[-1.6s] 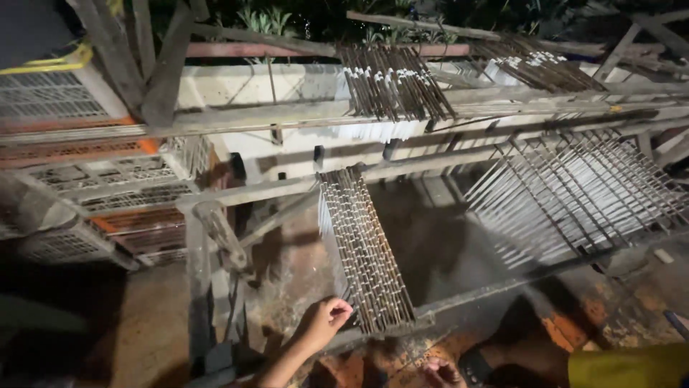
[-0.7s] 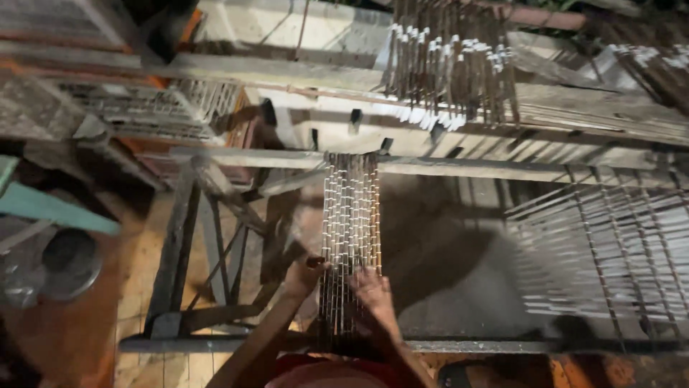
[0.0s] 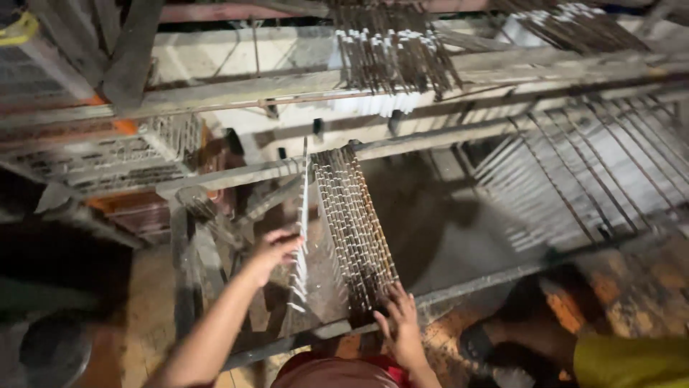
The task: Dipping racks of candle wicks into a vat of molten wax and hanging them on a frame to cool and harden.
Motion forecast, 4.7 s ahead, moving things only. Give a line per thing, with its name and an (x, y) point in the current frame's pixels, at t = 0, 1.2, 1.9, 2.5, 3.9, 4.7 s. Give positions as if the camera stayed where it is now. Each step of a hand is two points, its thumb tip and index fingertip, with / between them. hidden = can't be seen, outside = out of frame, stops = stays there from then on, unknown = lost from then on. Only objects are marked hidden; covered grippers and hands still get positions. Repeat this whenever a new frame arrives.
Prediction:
stick with hanging white candles: (301, 232) outside outside outside outside outside
left hand: (302, 242)/(300, 234) outside outside outside outside outside
right hand: (376, 314)/(378, 296) outside unknown

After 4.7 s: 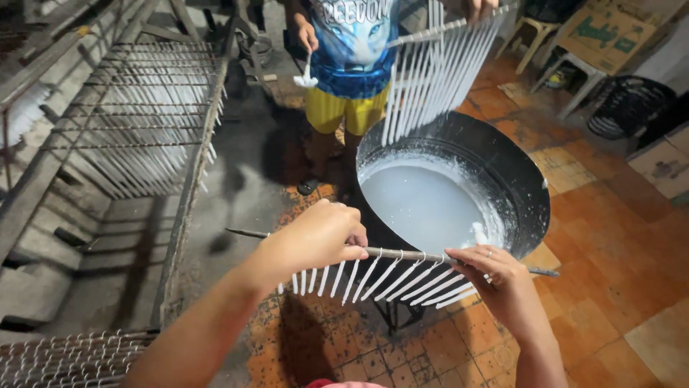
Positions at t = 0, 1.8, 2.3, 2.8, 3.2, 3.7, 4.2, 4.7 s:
stick with hanging white candles: (390, 259) (589, 143) (538, 127) (496, 149) (441, 166) (406, 198) (457, 136) (528, 129)
left hand: (366, 257)/(361, 251) (568, 151)/(561, 146) (533, 128)/(526, 126) (489, 152)/(486, 150) (436, 174)/(433, 172) (401, 203)/(402, 202) (453, 140)/(450, 135) (524, 131)/(517, 128)

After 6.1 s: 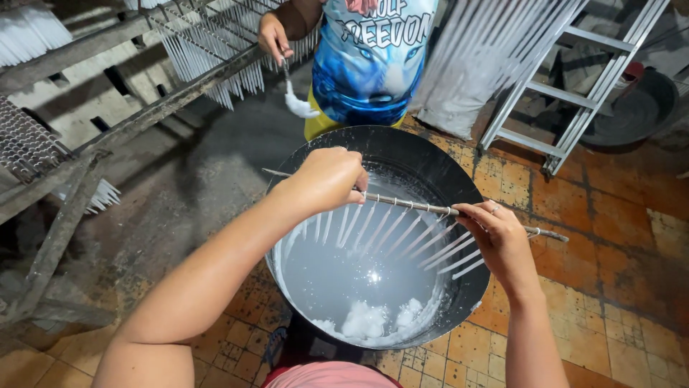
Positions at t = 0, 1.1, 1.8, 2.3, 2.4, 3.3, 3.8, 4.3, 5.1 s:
stick with hanging white candles: (407, 209) (402, 212) (405, 220) (402, 222) (402, 222) (404, 212) (377, 193) (355, 220) (359, 214)
left hand: (358, 201)/(357, 192) (369, 210)/(372, 198) (394, 222)/(388, 213) (395, 224)/(388, 217) (396, 226)/(388, 219) (397, 215)/(387, 210) (373, 195)/(366, 191) (349, 224)/(348, 225) (349, 214)/(349, 214)
right hand: (460, 221)/(454, 207) (455, 221)/(449, 207) (453, 227)/(449, 212) (341, 271)/(349, 264) (339, 265)/(346, 256) (334, 290)/(343, 271) (374, 314)/(381, 296) (388, 312)/(393, 298) (385, 298)/(389, 289)

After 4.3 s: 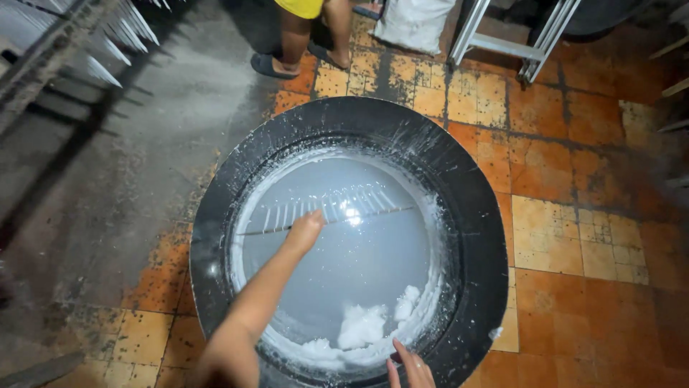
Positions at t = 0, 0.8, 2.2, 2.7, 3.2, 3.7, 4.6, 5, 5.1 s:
stick with hanging white candles: (326, 219) (329, 212) (396, 364) outside outside (359, 277) (329, 243) (333, 232) (333, 230)
left hand: (319, 225)/(318, 227) (316, 215)/(317, 214) (386, 359)/(372, 340) (424, 385)/(404, 366) outside/(367, 373) (355, 281)/(346, 268) (318, 251)/(322, 252) (325, 235)/(326, 236) (329, 232)/(328, 232)
right hand: (390, 362)/(393, 340) (386, 363)/(388, 349) (463, 386)/(457, 372) outside outside (436, 364)/(437, 349) (400, 354)/(403, 343) (399, 358)/(400, 351) (399, 363)/(401, 354)

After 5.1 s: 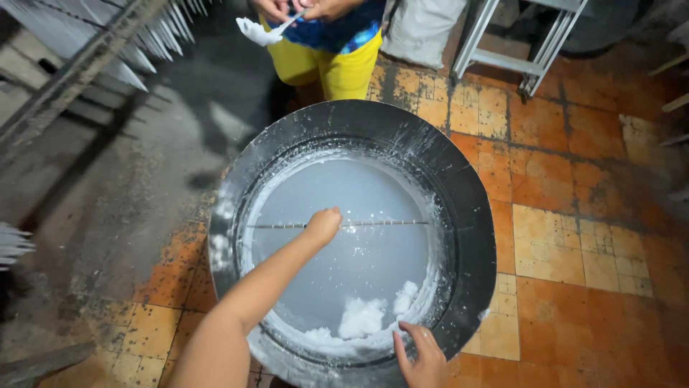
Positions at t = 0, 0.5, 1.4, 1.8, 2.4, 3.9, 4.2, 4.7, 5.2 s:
stick with hanging white candles: (338, 224) (365, 239) (382, 346) (389, 339) (404, 327) (372, 314) (358, 267) (349, 205) (336, 247)
left hand: (334, 226)/(333, 226) (359, 240)/(349, 233) (326, 349)/(313, 326) (280, 336)/(279, 320) (392, 327)/(389, 314) (362, 317)/(356, 304) (356, 274)/(350, 262) (338, 209)/(334, 208) (320, 257)/(328, 256)
right hand: (397, 333)/(398, 326) (438, 297)/(437, 282) (467, 331)/(459, 317) (478, 335)/(472, 324) (476, 336)/(473, 324) (492, 335)/(491, 317) (490, 313)/(513, 282) (405, 334)/(406, 324) (407, 320)/(407, 313)

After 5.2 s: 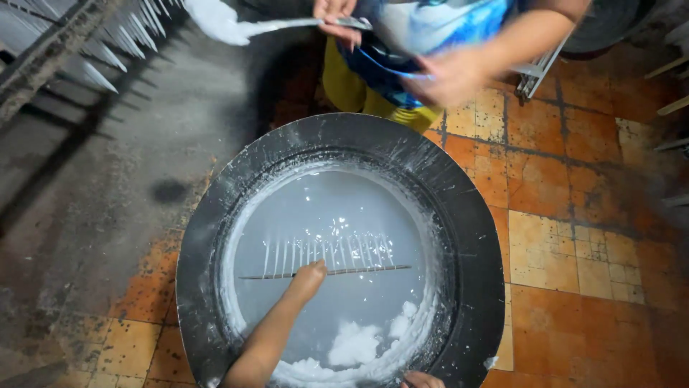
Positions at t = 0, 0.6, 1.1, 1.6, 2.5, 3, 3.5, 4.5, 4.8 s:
stick with hanging white candles: (326, 268) (332, 268) (347, 288) outside outside (332, 241) (325, 249) (336, 278) (354, 284)
left hand: (310, 279)/(318, 279) (320, 270)/(323, 269) (337, 292)/(332, 283) outside outside/(340, 384) (323, 242)/(318, 237) (315, 256)/(320, 256) (322, 279)/(327, 279) (340, 285)/(337, 285)
right hand: (405, 366)/(405, 359) outside (417, 387)/(416, 373) outside outside outside/(424, 374) (415, 383)/(416, 373) (410, 384)/(413, 373) (419, 371)/(416, 346)

